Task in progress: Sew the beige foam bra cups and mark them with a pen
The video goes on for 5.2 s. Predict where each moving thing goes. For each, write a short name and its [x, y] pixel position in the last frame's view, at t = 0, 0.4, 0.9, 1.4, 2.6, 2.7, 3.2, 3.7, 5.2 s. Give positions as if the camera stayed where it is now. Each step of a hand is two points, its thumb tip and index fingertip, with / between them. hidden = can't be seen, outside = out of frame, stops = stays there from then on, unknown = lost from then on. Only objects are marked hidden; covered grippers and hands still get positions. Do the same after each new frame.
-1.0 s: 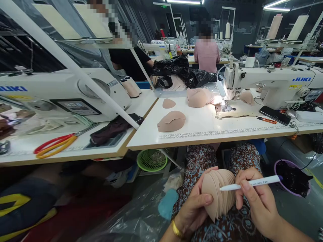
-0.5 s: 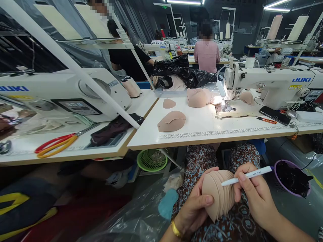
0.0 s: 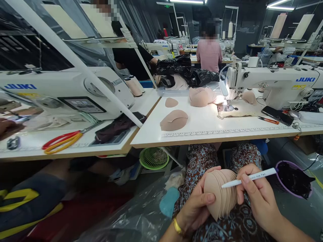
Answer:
stack of beige foam cups: [221, 193] [221, 193] [220, 192] [220, 193] [217, 172] [216, 176] [218, 191] stops
white marking pen: [250, 178] [250, 178] [255, 196] [249, 182] [240, 178] [238, 180] [258, 161] [256, 163] [254, 169]
left hand: [215, 199]/[219, 170] [214, 198]/[219, 170] [216, 200]/[220, 169] [215, 201]/[220, 170] [207, 176]/[217, 158] [207, 176]/[215, 159] [206, 203]/[212, 172] [209, 206]/[215, 173] [215, 206]/[219, 167]
right hand: [243, 175]/[239, 185] [244, 176]/[239, 187] [243, 196]/[236, 199] [242, 180]/[237, 189] [222, 187]/[231, 166] [221, 195]/[230, 168] [255, 159]/[248, 162] [255, 158]/[250, 168] [251, 167]/[247, 178]

